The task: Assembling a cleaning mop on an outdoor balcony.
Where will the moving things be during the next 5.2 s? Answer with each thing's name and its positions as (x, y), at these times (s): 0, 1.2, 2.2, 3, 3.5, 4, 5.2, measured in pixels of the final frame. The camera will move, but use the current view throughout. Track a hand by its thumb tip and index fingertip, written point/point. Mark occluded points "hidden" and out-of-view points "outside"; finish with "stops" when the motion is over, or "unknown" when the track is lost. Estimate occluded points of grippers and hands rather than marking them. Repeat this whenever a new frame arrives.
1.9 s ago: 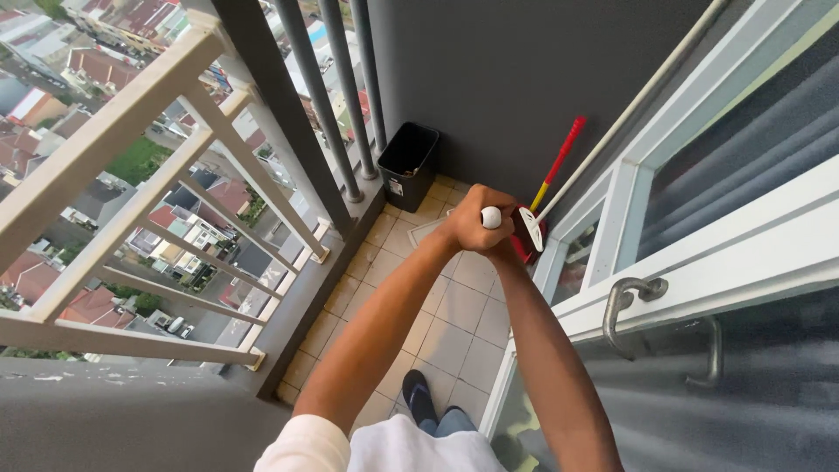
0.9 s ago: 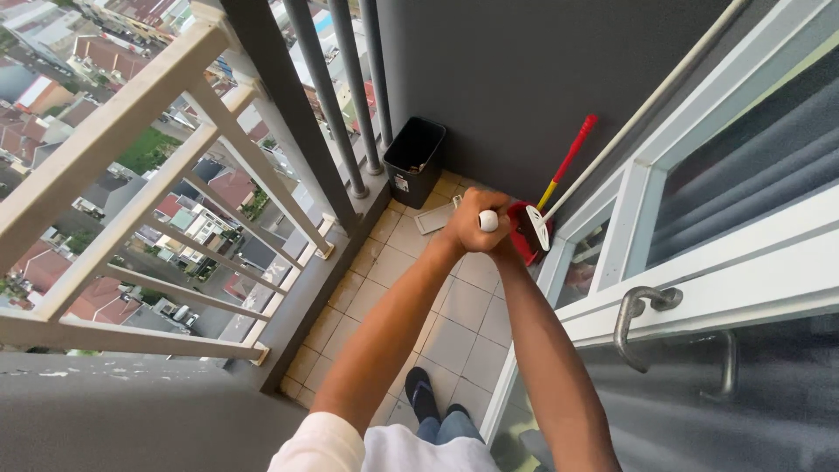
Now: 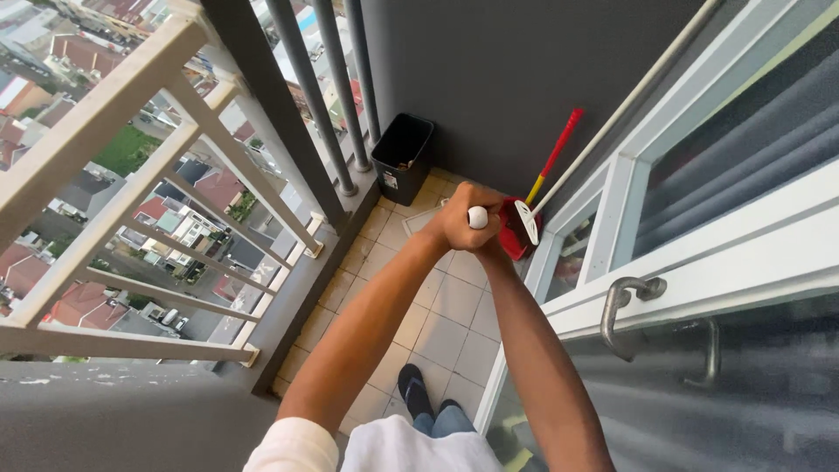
right hand: (466, 215)/(475, 207) (461, 213)/(465, 203) (470, 210)/(471, 201) (461, 208)/(467, 202) (471, 204)/(465, 203) (492, 206)/(487, 209) (460, 207)/(467, 200)

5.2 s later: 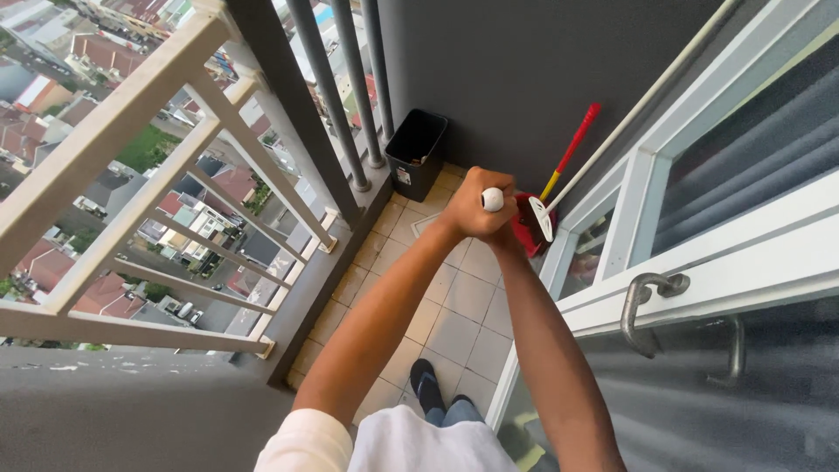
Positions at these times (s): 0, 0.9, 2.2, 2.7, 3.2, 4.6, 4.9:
right hand: (471, 206)/(478, 199) (472, 213)/(472, 207) (477, 208)/(487, 195) (479, 209)/(484, 201) (479, 211)/(484, 202) (486, 222)/(499, 207) (474, 210)/(485, 198)

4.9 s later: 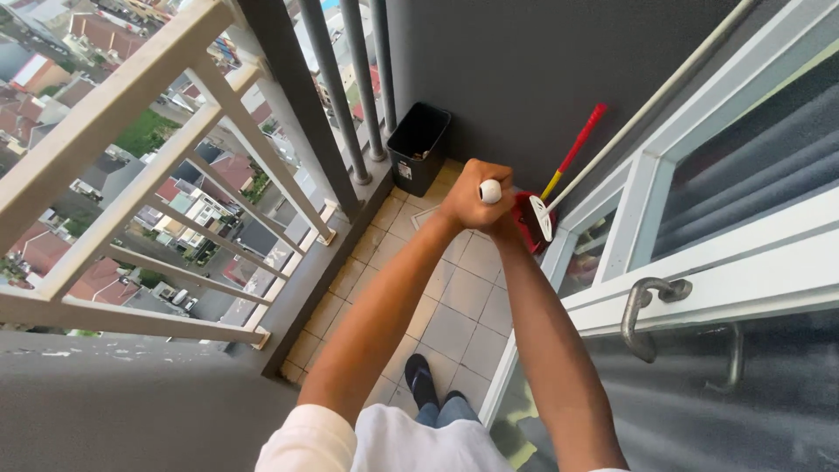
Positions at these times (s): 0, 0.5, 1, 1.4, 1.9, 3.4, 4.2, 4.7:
white flat mop with long handle: (488, 193) (489, 199) (493, 210) (504, 193) (500, 191) (482, 210) (489, 197) (492, 192)
left hand: (503, 197)/(484, 196) (503, 202)/(486, 201) (507, 212)/(491, 210) (516, 201)/(502, 197) (515, 191)/(500, 192) (499, 210)/(484, 209) (508, 205)/(492, 205) (518, 191)/(503, 202)
right hand: (475, 204)/(486, 191) (473, 201)/(483, 193) (491, 199)/(484, 197) (486, 201)/(488, 190) (478, 196)/(483, 188) (481, 199)/(480, 197) (471, 195)/(475, 189) (487, 195)/(487, 190)

